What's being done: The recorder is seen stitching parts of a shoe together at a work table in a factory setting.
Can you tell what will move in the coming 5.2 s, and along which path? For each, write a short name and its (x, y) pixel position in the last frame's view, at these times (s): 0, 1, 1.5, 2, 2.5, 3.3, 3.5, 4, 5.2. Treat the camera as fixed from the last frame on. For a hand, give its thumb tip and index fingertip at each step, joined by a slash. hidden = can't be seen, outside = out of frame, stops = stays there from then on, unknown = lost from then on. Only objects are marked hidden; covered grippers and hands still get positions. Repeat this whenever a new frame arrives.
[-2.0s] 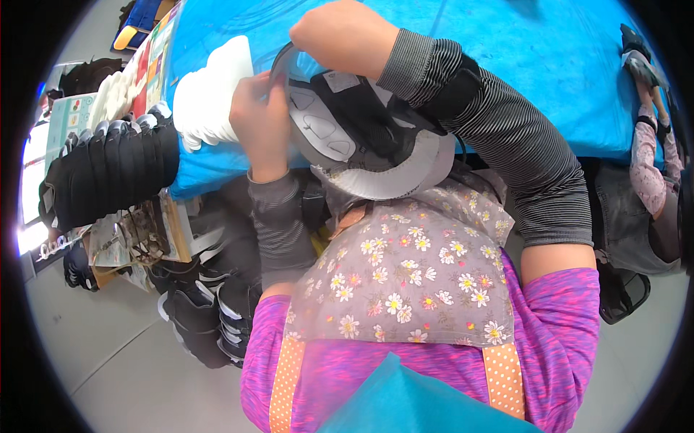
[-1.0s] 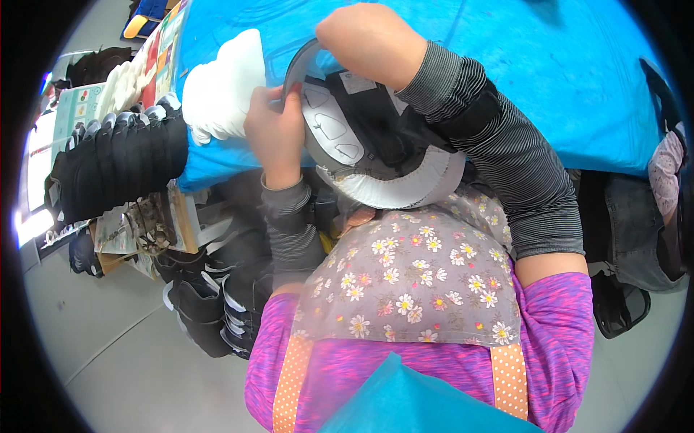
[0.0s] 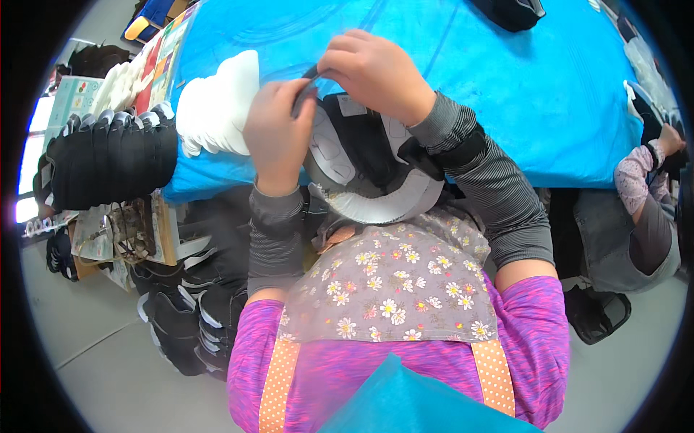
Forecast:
black shoe upper: (369, 146) (374, 137) (374, 138) (377, 137) (377, 137) (369, 137) (372, 138) (373, 134) (299, 93)
left hand: (314, 91)/(308, 84) (336, 84)/(330, 78) (339, 87)/(333, 81) (340, 94)/(334, 86) (336, 97)/(326, 72) (318, 108)/(297, 83) (330, 112)/(308, 91) (318, 108)/(305, 99) (241, 79)/(237, 65)
right hand: (333, 75)/(328, 66) (371, 72)/(382, 66) (384, 80)/(397, 76) (393, 82)/(405, 81) (399, 82)/(410, 80) (402, 84)/(407, 76) (390, 92)/(401, 58) (404, 91)/(417, 71) (370, 148)/(368, 94)

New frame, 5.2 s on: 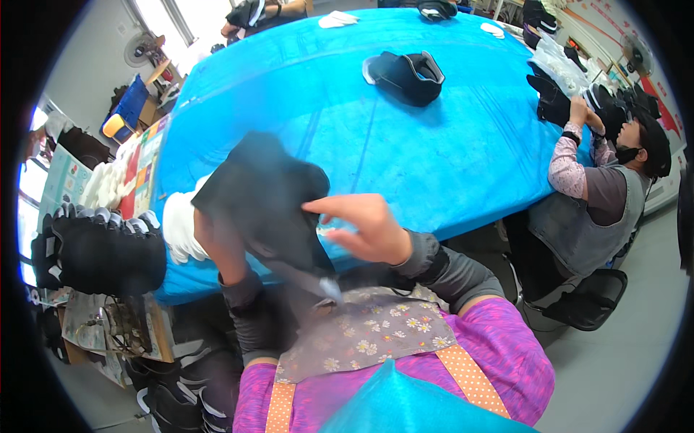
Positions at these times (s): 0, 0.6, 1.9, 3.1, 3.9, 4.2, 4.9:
black shoe upper: (266, 206) (288, 231) (336, 242) (326, 238) (313, 197) (308, 214) (246, 257)
left hand: (222, 197)/(218, 186) (263, 208)/(258, 196) (294, 195)/(292, 180) (283, 219)/(278, 209) (319, 203)/(310, 204) (298, 207)/(295, 208) (221, 273)/(208, 256)
right hand: (319, 237)/(310, 201) (362, 169)/(334, 193) (331, 190)/(327, 176) (349, 200)/(353, 195) (327, 216)/(331, 206) (331, 212)/(335, 195) (240, 229)/(254, 205)

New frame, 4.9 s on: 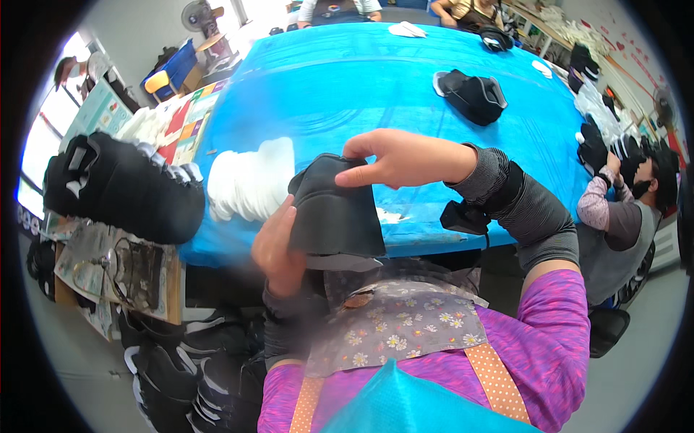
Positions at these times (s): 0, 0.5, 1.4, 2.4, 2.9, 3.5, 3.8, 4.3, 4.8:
black shoe upper: (334, 214) (104, 137) (83, 181) (114, 140) (107, 148) hidden hidden hidden hidden
left hand: (297, 227)/(290, 205) (109, 211)/(78, 245) (36, 213)/(32, 208) (96, 118)/(99, 130) (88, 132)/(95, 142) (278, 173)/(272, 139) (273, 183)/(258, 157) (267, 161)/(252, 159) (255, 163)/(246, 166)
right hand: (343, 182)/(352, 166) (69, 82)/(91, 51) (51, 147)/(55, 132) (88, 99)/(98, 85) (304, 153)/(307, 156) (428, 148)/(416, 154) (427, 148)/(417, 153) (421, 154)/(412, 159) (419, 155)/(412, 159)

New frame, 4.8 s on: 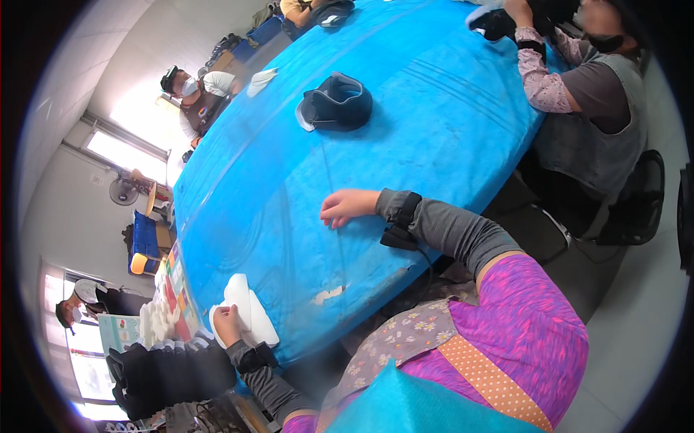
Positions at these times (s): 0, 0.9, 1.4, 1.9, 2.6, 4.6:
black shoe upper: (336, 105) (336, 105) (336, 105) (336, 105) (336, 105) (332, 299)
white heel stiffener piece: (239, 305) (295, 234) (313, 226) (323, 213) (329, 153) (321, 181)
left hand: (232, 306)/(229, 311) (255, 250)/(281, 222) (305, 234)/(295, 210) (312, 226)/(307, 200) (317, 158)/(311, 130) (261, 306)/(251, 297)
right hand: (323, 215)/(324, 220) (319, 214)/(321, 217) (313, 228)/(325, 229) (314, 224)/(327, 209) (341, 142)/(329, 169) (327, 196)/(329, 171)

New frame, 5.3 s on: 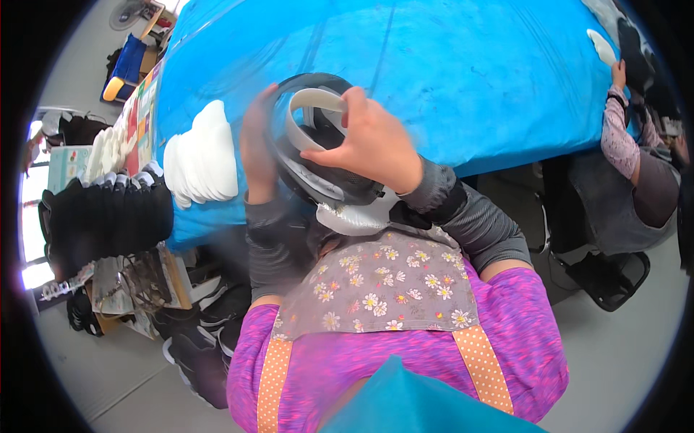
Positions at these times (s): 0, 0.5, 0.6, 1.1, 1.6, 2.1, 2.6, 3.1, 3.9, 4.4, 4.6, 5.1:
black shoe upper: (331, 162) (324, 170) stops
white heel stiffener piece: (304, 108) (289, 106) (290, 104) (292, 104) (290, 101) (293, 103) (293, 104) (290, 100) (277, 103) (282, 97) stops
right hand: (310, 155)/(348, 110) (297, 150)/(337, 110) (296, 149)/(338, 108) (295, 149)/(340, 108) (293, 149)/(336, 106) (296, 142)/(337, 112) (299, 147)/(337, 112) (295, 143)/(334, 110) (289, 148)/(319, 110) (288, 142)/(321, 103) (289, 140)/(324, 100) (285, 147)/(319, 104)

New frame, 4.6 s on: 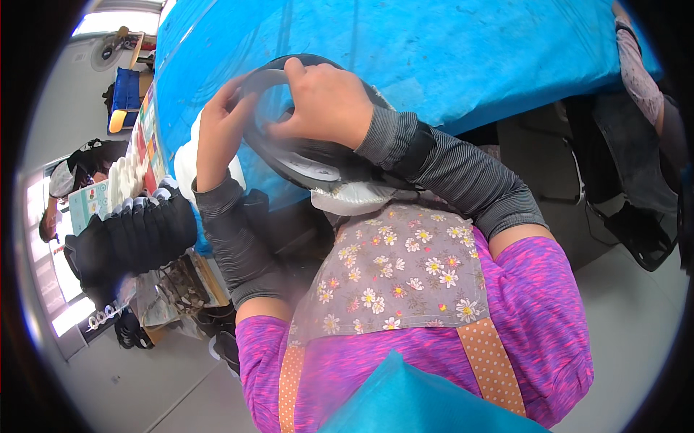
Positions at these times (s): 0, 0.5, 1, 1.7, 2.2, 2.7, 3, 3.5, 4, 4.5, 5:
black shoe upper: (317, 149) (317, 151) (317, 152) (316, 144) (318, 128) (315, 126) (320, 124) (318, 121) (313, 152) (307, 147) (320, 138)
white heel stiffener piece: (257, 86) (257, 85) (269, 79) (271, 75) (258, 90) (252, 92) (254, 92) (251, 94) (250, 108) hidden hidden
left hand: (254, 94)/(253, 78) (263, 79)/(249, 76) (270, 72)/(259, 69) (277, 67)/(268, 66) (218, 87)/(261, 67) (225, 93)/(254, 69) (226, 99)/(250, 77) (221, 128)/(241, 91) (259, 150)/(238, 127) (244, 126)/(238, 116) (269, 100)/(265, 91)
right hand: (273, 127)/(300, 78) (271, 135)/(295, 83) (275, 135)/(302, 82) (290, 127)/(298, 105) (290, 138)/(266, 120) (275, 145)/(257, 129) (278, 152)/(262, 140) (275, 155)/(259, 146) (285, 104)/(275, 102) (281, 83)/(277, 83) (285, 82)/(285, 79)

